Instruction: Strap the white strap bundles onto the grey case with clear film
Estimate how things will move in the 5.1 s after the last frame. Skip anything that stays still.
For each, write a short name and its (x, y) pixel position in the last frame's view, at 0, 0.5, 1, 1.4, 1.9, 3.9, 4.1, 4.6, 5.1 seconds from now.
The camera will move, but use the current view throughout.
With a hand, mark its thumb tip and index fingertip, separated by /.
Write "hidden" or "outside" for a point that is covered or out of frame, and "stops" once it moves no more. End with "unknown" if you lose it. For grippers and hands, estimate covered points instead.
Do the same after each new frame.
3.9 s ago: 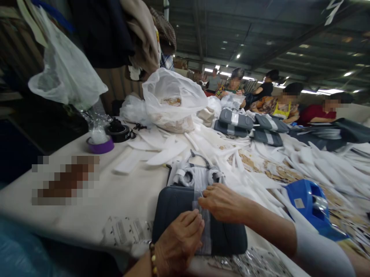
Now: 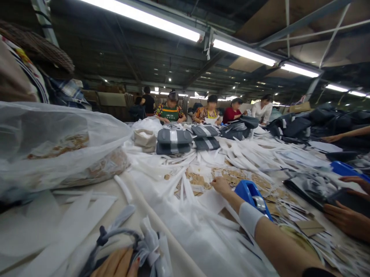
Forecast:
paper hang tag with string loop: hidden hidden (227, 192) (228, 257) hidden hidden hidden hidden hidden
right hand: (209, 183)/(211, 182) (208, 177)/(209, 178) (220, 161)/(220, 166) (238, 206)/(236, 206) unknown

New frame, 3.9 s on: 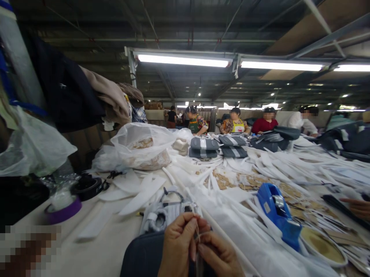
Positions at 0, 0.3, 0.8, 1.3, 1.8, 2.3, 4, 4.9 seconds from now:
grey case with white wrapped straps: (159, 248) (159, 248) (159, 248) (159, 248) (159, 248) (159, 248) (178, 229) (168, 210)
paper hang tag with string loop: (199, 263) outside outside outside outside outside hidden (187, 200)
left hand: (199, 217)/(199, 220) (192, 219)/(193, 220) (193, 225)/(194, 225) (193, 229)/(195, 231) (195, 233)/(195, 237) (187, 225)/(187, 222) (180, 210)/(186, 212) (173, 196)/(181, 193)

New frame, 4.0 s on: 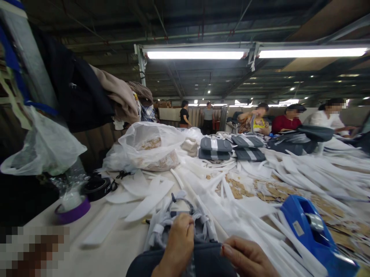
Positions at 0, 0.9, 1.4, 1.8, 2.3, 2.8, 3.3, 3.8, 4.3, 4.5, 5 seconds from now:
grey case with white wrapped straps: (188, 258) (177, 227) (177, 224) (176, 228) (176, 255) (177, 253) (180, 232) stops
left hand: (189, 225)/(196, 227) (181, 205)/(190, 201) (181, 205)/(187, 208) (180, 207)/(186, 209) (183, 206)/(186, 210) (180, 203)/(183, 207) (182, 202)/(183, 206) (183, 205)/(186, 200) (187, 208)/(189, 205) (184, 207)/(188, 210) (181, 208)/(184, 201)
right hand: (223, 246)/(224, 263) (188, 199)/(185, 203) (191, 199)/(187, 194) (188, 208)/(184, 200) (193, 215)/(188, 206) (193, 211)/(190, 209) (196, 203)/(193, 201) (191, 211)/(185, 201) (183, 206)/(178, 207) (185, 204)/(180, 206) (195, 207)/(192, 210)

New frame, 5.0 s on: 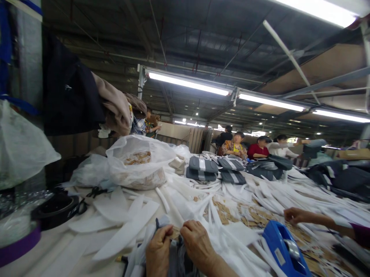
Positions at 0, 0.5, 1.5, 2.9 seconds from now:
grey case with white wrapped straps: (176, 269) (176, 269) (176, 269) outside
left hand: (170, 236)/(173, 227) (168, 235)/(172, 226) (177, 234)/(182, 230) outside
right hand: (186, 234)/(182, 238) (186, 237)/(182, 242) (180, 237)/(177, 243) (205, 245)/(203, 242)

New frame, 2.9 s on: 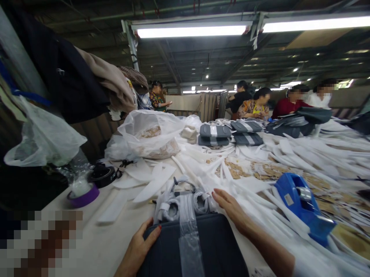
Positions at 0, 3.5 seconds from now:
grey case with white wrapped straps: (190, 242) (198, 238)
left hand: (157, 223)/(154, 218) (228, 275)/(233, 250)

